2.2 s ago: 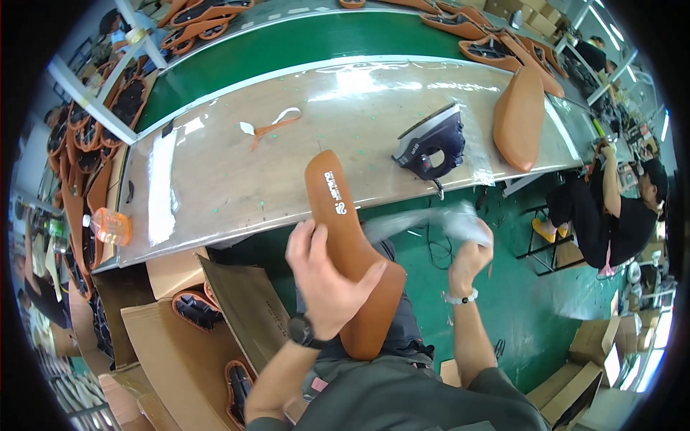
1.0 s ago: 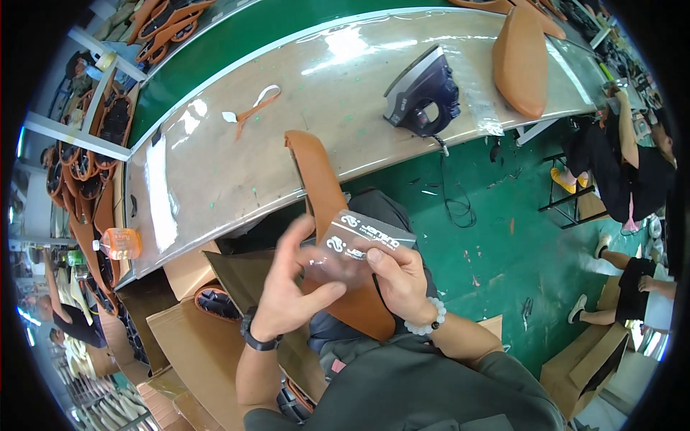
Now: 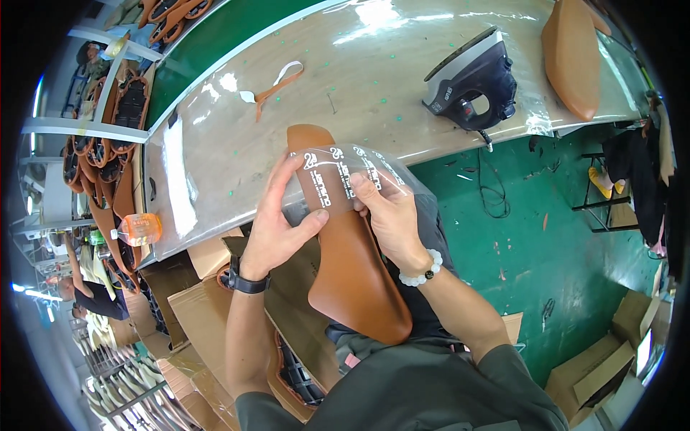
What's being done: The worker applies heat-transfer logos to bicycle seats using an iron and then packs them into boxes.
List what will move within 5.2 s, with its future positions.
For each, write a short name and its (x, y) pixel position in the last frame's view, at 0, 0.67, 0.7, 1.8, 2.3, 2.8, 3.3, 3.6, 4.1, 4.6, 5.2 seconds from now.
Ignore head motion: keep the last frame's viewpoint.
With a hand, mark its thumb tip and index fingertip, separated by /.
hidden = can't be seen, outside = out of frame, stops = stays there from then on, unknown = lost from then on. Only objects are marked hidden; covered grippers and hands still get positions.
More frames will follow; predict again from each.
dark blue clothes iron: (473, 86) (473, 86) (473, 86) (417, 150) (420, 154) (412, 151) (399, 131) (393, 125) (396, 88) (466, 89) (466, 89)
clear logo transfer film: (345, 178) (336, 181) (336, 181) (331, 179) (331, 178) (331, 177) (342, 184) (341, 186) (339, 180) (338, 181) (407, 233)
left hand: (319, 217)/(297, 159) (326, 219)/(302, 156) (327, 219)/(303, 155) (331, 220)/(309, 151) (333, 218)/(312, 151) (332, 217)/(310, 152) (333, 221)/(309, 152) (333, 224)/(302, 151) (332, 223)/(296, 153) (339, 226)/(300, 171) (332, 279)/(302, 253)
right hand: (355, 176)/(349, 181) (459, 149)/(474, 153) (491, 121)/(508, 120) (434, 192)/(452, 152) (433, 201)/(445, 161) (425, 196)/(441, 155) (410, 170)/(428, 127) (401, 161)/(421, 115) (409, 120)/(442, 90) (471, 137)/(499, 122) (429, 222)/(428, 216)

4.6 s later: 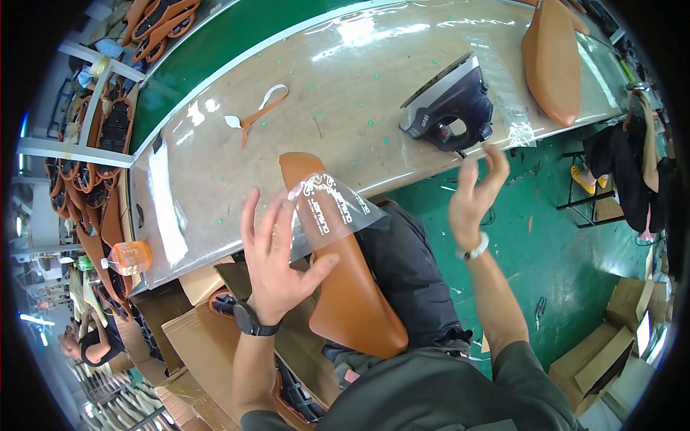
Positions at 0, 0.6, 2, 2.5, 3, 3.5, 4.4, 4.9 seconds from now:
brown bicycle seat: (344, 262) (342, 266) (280, 364) (268, 353) (273, 340) (289, 336) (265, 347) (265, 347)
clear logo transfer film: (331, 211) (401, 257) (316, 293) (322, 284) (330, 282) (329, 283) (322, 261) (300, 235)
left hand: (334, 254)/(294, 203) (330, 305)/(298, 280) (243, 368)/(255, 364) (277, 323)/(275, 324) (277, 311)/(275, 310) (278, 354)/(284, 358) (209, 322)/(206, 321) (140, 278)/(130, 280)
right hand: (457, 157)/(484, 140) (421, 245)/(420, 239) (320, 276)/(320, 273) (340, 274)/(339, 271) (352, 270)/(350, 267) (349, 274)/(348, 270) (332, 240)/(332, 240) (300, 206)/(305, 206)

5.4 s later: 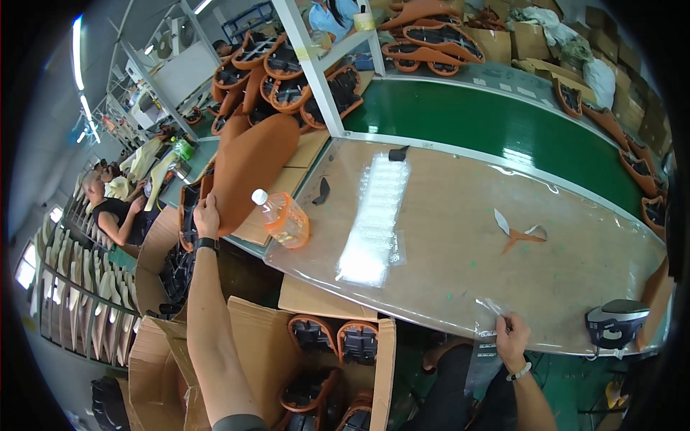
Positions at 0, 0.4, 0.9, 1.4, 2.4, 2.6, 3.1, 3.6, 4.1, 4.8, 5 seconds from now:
brown bicycle seat: (250, 170) (173, 162) outside (522, 426) (543, 403) (546, 400) (547, 396) stops
dark blue clothes iron: (617, 324) (617, 324) (617, 324) (617, 324) (617, 324) (617, 324) (617, 324) (617, 321) (630, 339) (616, 365) (618, 361)
clear logo transfer film: (486, 345) (485, 341) (553, 371) (547, 405) (553, 368) (559, 360) (569, 351) stops
left hand: (210, 194)/(213, 200) (135, 228)/(149, 229) outside (572, 337)/(561, 334) (532, 370)/(537, 336) (541, 383)/(562, 348) (552, 376)/(565, 337) stops
right hand: (501, 320)/(502, 318) (498, 311)/(499, 309) (573, 361)/(567, 357) (540, 417)/(534, 415) (571, 378)/(565, 374) (574, 372)/(565, 369) (576, 361)/(568, 361) (611, 327)/(615, 325) (621, 353)/(635, 342) (597, 391)/(617, 376) (600, 386)/(620, 369)

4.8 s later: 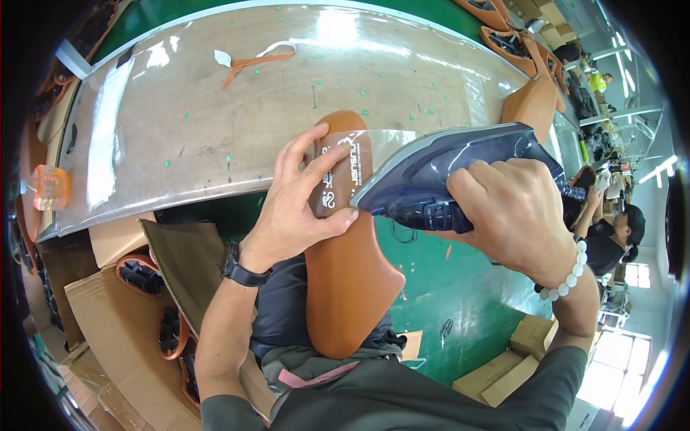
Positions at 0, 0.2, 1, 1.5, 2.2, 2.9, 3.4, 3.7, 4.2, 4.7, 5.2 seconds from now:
brown bicycle seat: (348, 242) (349, 242) (350, 240) (347, 243) (368, 249) (313, 225) (299, 248) stops
dark blue clothes iron: (458, 178) (458, 170) (449, 132) (475, 92) (457, 133) stops
clear logo transfer film: (356, 172) (356, 172) (360, 177) (353, 167) (353, 219) (367, 246) (386, 280) (361, 281) (319, 185) (318, 183) (311, 185)
left hand: (345, 216)/(341, 149) (347, 216)/(343, 150) (349, 214)/(338, 135) (341, 200)/(299, 135) (387, 281)/(409, 281) (270, 195)/(268, 206) (248, 191)/(244, 192) (355, 331)/(341, 268) (286, 229)/(280, 158) (282, 222)/(286, 152) (288, 222)/(285, 151)
right hand: (443, 229)/(476, 199) (446, 219)/(478, 187) (443, 168)/(473, 131) (462, 102)/(488, 100) (397, 227)/(397, 203) (353, 270)/(342, 261) (389, 284)/(377, 274) (377, 291)/(364, 276) (343, 192)/(325, 189) (344, 189)/(328, 189) (452, 154)/(460, 156)

